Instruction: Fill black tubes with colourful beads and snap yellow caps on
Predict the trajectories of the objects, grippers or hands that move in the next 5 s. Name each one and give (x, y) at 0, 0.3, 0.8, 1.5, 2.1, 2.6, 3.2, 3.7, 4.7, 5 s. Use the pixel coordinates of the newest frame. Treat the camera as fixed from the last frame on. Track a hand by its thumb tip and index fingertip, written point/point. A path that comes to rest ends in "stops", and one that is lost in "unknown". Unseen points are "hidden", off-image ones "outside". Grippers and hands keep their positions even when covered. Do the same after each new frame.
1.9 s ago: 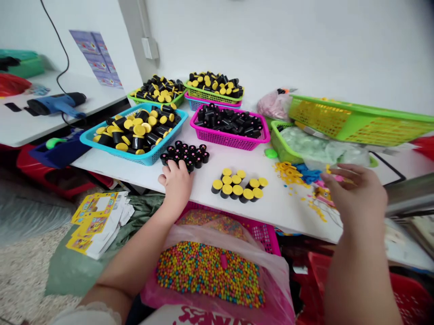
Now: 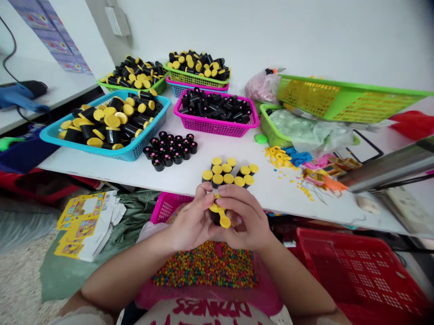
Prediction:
black tube: (215, 218) (220, 222) (218, 206) (221, 208) (191, 182) (200, 181) stops
yellow snap cap: (218, 209) (219, 208) (218, 194) (230, 218) (191, 177) (200, 175) stops
black tube: hidden hidden hidden hidden (159, 163) (159, 163) (157, 167) (202, 192) (205, 203) (202, 206)
yellow snap cap: hidden hidden hidden hidden hidden hidden hidden (296, 170) (214, 200) (205, 202)
left hand: (216, 193)/(215, 193) (217, 195)/(223, 203) (217, 184)/(224, 194) (232, 226)/(235, 203) (197, 182)/(190, 172) (196, 173)/(192, 161) (165, 167)/(155, 162) (207, 198)/(191, 192) (210, 214)/(209, 195) (198, 198)/(202, 196)
right hand: (218, 221)/(219, 202) (227, 225)/(220, 203) (216, 212)/(217, 190) (230, 224)/(216, 199) (296, 157)/(294, 151) (293, 164)/(286, 160) (308, 175)/(300, 171) (296, 175)/(294, 167) (231, 219)/(222, 206) (221, 219)/(210, 208)

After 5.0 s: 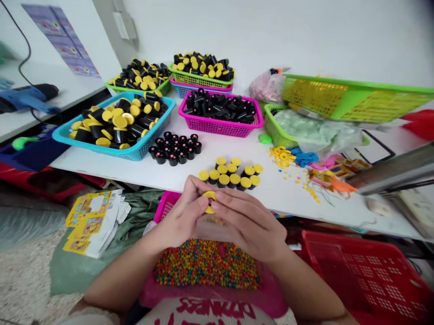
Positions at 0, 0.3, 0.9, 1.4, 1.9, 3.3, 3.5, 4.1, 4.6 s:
black tube: (207, 205) (208, 212) (217, 211) (212, 208) (195, 183) hidden (212, 180) stops
yellow snap cap: (210, 200) (213, 203) (217, 198) (218, 211) (194, 179) hidden (212, 174) stops
black tube: hidden hidden hidden hidden hidden (199, 183) (208, 200) (213, 222) (221, 217)
yellow snap cap: hidden hidden hidden hidden (286, 156) (230, 184) (217, 196) (212, 210) (230, 221)
left hand: (203, 197)/(206, 195) (207, 188)/(210, 188) (219, 188)/(224, 202) (217, 221)/(225, 196) (200, 184)/(188, 157) (207, 188)/(191, 180) (222, 219)/(210, 200) (210, 198)/(211, 192) (226, 235)/(239, 217)
right hand: (225, 218)/(215, 206) (214, 229)/(214, 206) (223, 219)/(220, 193) (219, 216)/(208, 207) (287, 161)/(282, 159) (234, 183)/(225, 178) (222, 194)/(211, 185) (224, 222)/(213, 209) (232, 238)/(209, 198)

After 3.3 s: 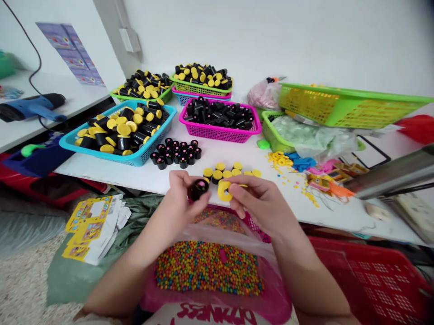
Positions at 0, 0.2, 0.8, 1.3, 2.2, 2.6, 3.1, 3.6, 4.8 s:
black tube: (198, 189) (207, 205) (210, 224) (219, 220) (201, 181) stops
yellow snap cap: (225, 190) (211, 198) (208, 211) (227, 223) (201, 175) (205, 173) stops
black tube: hidden hidden hidden hidden hidden hidden (193, 168) (204, 202) (211, 219)
yellow snap cap: hidden hidden hidden hidden (281, 159) (283, 157) (248, 166) (210, 195) (210, 201)
left hand: (206, 193)/(191, 185) (221, 223)/(210, 205) (209, 203)/(210, 197) (225, 239)/(237, 221) (205, 185)/(198, 162) (186, 165)/(181, 159) (198, 175)/(192, 162) (212, 211)/(212, 193) (208, 185)/(213, 198)
right hand: (232, 188)/(223, 183) (221, 199)/(211, 190) (223, 226)/(212, 213) (230, 242)/(208, 203) (285, 164)/(285, 159) (288, 159)/(289, 157) (253, 169)/(248, 161) (226, 210)/(211, 198) (218, 223)/(213, 198)

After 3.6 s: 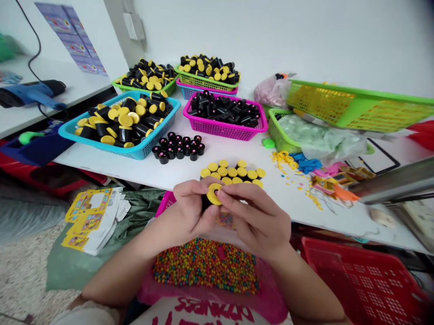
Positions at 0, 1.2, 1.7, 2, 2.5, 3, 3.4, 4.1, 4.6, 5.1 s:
black tube: (207, 200) (213, 218) (218, 221) (215, 211) (197, 185) (204, 184) stops
yellow snap cap: (216, 193) (215, 199) (221, 211) (223, 214) (199, 181) (207, 178) stops
black tube: hidden hidden hidden hidden hidden hidden hidden (214, 204) (213, 211) (222, 213)
yellow snap cap: hidden hidden hidden hidden hidden (282, 156) (297, 149) (222, 203) (218, 210) (228, 209)
left hand: (216, 209)/(217, 191) (214, 183)/(218, 196) (217, 211)/(219, 197) (216, 217)/(224, 206) (203, 188)/(195, 163) (198, 166)/(192, 152) (193, 158)/(194, 158) (216, 223)/(209, 184) (220, 230)/(224, 177) (227, 236)/(209, 186)
right hand: (231, 209)/(218, 197) (222, 222)/(219, 196) (235, 229)/(227, 207) (221, 216)/(206, 209) (271, 160)/(268, 155) (288, 160)/(288, 157) (296, 153)/(300, 150) (231, 217)/(217, 209) (226, 228)/(217, 213) (230, 228)/(229, 209)

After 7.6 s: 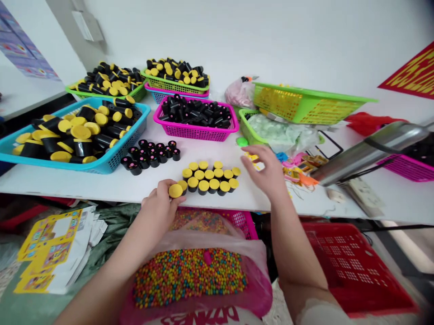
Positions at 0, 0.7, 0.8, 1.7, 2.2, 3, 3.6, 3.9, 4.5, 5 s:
black tube: hidden hidden hidden (185, 213) (192, 234) (189, 225) (192, 217) (189, 219) (165, 195) (170, 192)
yellow snap cap: hidden (269, 146) (257, 152) (191, 208) (189, 220) (195, 226) (195, 215) (194, 219) (165, 191) (168, 187)
left hand: (181, 194)/(175, 185) (175, 156)/(173, 146) (175, 153)/(174, 145) (199, 221)/(204, 199) (191, 206)/(192, 196) (202, 226)/(214, 215) (198, 223)/(210, 204) (197, 225)/(211, 206) (172, 195)/(157, 174) (140, 176)/(129, 165)
right hand: (243, 162)/(244, 149) (263, 148)/(264, 145) (262, 151)/(260, 146) (214, 221)/(199, 219) (205, 227)/(201, 217) (199, 228)/(188, 203) (194, 221)/(184, 206) (193, 219)/(184, 209) (261, 152)/(260, 151) (254, 154)/(256, 153)

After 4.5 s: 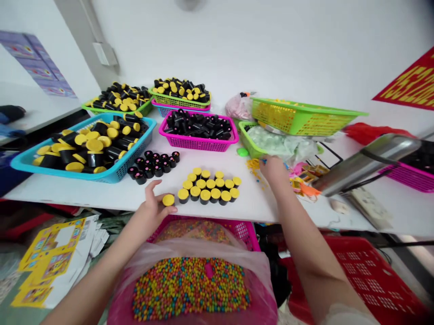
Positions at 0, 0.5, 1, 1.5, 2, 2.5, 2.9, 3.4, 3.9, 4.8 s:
black tube: hidden hidden (143, 186) (177, 193) (194, 222) (205, 236) (208, 242) (192, 229) (165, 200) (176, 199)
yellow snap cap: hidden (252, 162) (254, 166) (224, 182) (199, 220) (205, 226) (211, 239) (199, 230) (165, 195) (176, 193)
left hand: (175, 204)/(161, 183) (145, 185)/(135, 175) (146, 188)/(141, 182) (182, 201)/(177, 188) (195, 227)/(200, 217) (201, 213)/(200, 210) (204, 238)/(208, 221) (197, 236)/(206, 216) (174, 200)/(168, 191) (146, 178)/(138, 169)
right hand: (261, 162)/(260, 161) (254, 164)/(256, 163) (254, 166)/(255, 165) (237, 189)/(230, 179) (217, 232)/(203, 227) (205, 234)/(201, 219) (219, 242)/(213, 227) (199, 230)/(180, 214) (258, 166)/(256, 166) (270, 191)/(266, 184)

